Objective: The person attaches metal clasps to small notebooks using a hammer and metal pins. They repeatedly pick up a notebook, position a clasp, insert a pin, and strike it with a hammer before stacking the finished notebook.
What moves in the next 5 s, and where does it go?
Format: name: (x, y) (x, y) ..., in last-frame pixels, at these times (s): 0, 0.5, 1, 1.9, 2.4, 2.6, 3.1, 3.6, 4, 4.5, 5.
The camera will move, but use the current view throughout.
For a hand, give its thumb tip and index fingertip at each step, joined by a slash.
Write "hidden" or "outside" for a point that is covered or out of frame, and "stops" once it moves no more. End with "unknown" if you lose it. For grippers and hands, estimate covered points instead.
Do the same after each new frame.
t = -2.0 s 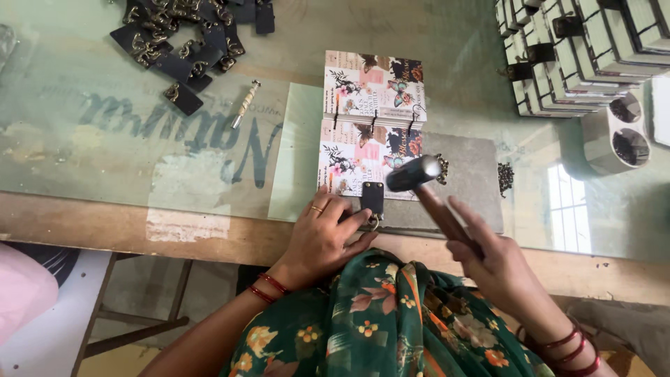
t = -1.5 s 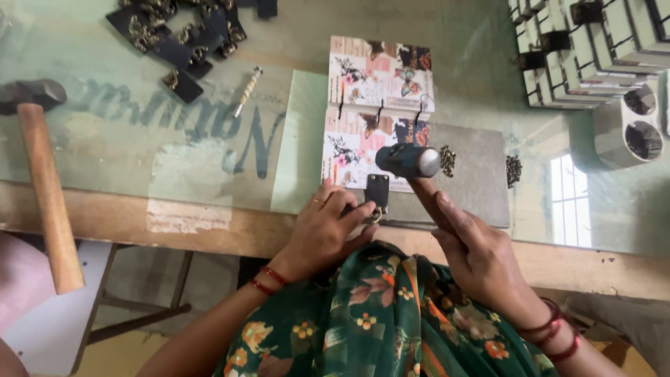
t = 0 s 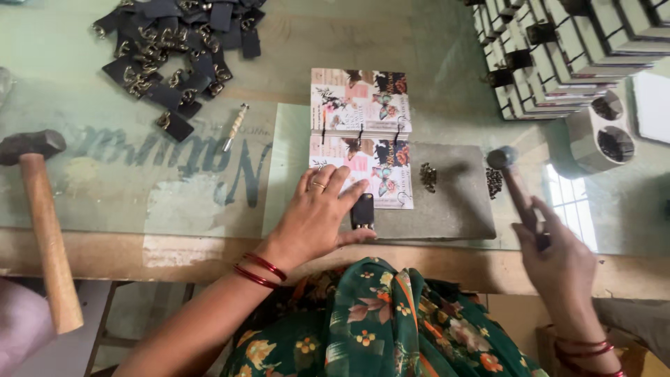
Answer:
hammer with blue head and wooden handle: (520, 199) (562, 198) stops
pink and white floral butterfly notebook: (361, 137) (361, 137) (350, 124) (378, 183) (376, 185) (388, 207) (400, 273) (385, 258) (389, 265) (379, 256) (385, 212)
left hand: (373, 237)/(359, 183) (374, 236)/(362, 176) (357, 206)/(349, 168) (350, 214)/(338, 167) (319, 208)/(311, 173) (335, 218)/(339, 181) (357, 270)/(366, 244) (346, 218)/(343, 191) (360, 199)/(372, 142) (341, 195)/(349, 166) (333, 192)/(330, 155)
right hand: (517, 233)/(535, 205) (450, 165)/(460, 148) (399, 111)/(401, 105) (435, 210)/(441, 164) (431, 202)/(424, 169) (453, 208)/(441, 180) (449, 247)/(456, 227) (429, 288)/(442, 291) (404, 316)/(407, 331) (419, 309)/(425, 292) (440, 212)/(424, 204)

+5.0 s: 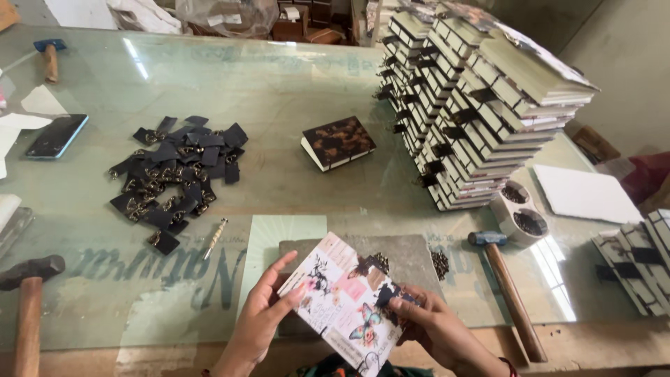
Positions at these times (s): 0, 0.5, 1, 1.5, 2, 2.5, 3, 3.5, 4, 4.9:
pink and white floral butterfly notebook: (345, 304) (421, 249) (406, 209) (349, 124) (358, 107) stops
dark brown patterned notebook: (338, 143) (338, 143) (342, 150) (320, 184) (320, 182) (320, 180) (308, 176) (312, 180) (334, 173) (316, 217)
left hand: (298, 290)/(296, 257) (345, 180)/(322, 141) (343, 176)/(334, 138) (319, 213)/(309, 175) (321, 210)/(311, 173) (322, 207)/(311, 171) (341, 206)/(331, 176) (327, 182)/(321, 172) (319, 176)/(303, 167) (283, 255)/(276, 228)
right hand: (397, 298)/(385, 293) (475, 261)/(481, 246) (463, 214)/(451, 214) (369, 124)/(362, 128) (372, 109)/(371, 109) (360, 146)/(358, 142) (379, 185)/(371, 191) (374, 158)/(380, 160) (379, 162)/(376, 161) (369, 251)/(355, 239)

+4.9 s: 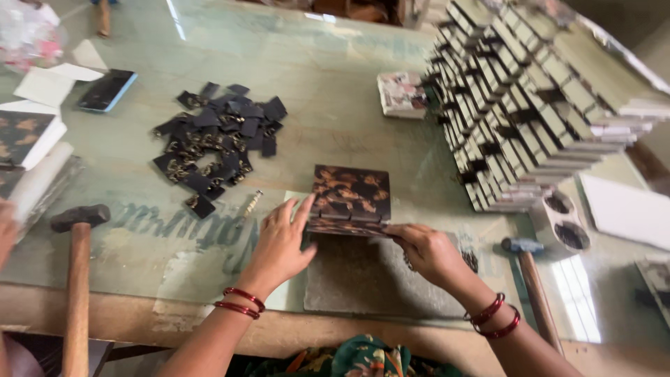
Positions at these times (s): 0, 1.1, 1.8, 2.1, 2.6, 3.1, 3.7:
dark brown patterned notebook: (351, 202) (364, 196) (363, 194) (353, 192) (353, 192) (355, 187) (364, 195)
left hand: (313, 234)/(309, 207) (358, 227)/(363, 218) (362, 195)/(365, 186) (361, 193)/(364, 184) (361, 194)/(364, 186) (367, 208)/(370, 193) (365, 201)/(367, 195)
right hand: (400, 243)/(387, 229) (476, 283)/(476, 279) (450, 236)/(453, 232) (377, 202)/(380, 195) (374, 200)/(377, 194) (378, 208)/(388, 191) (465, 250)/(461, 244)

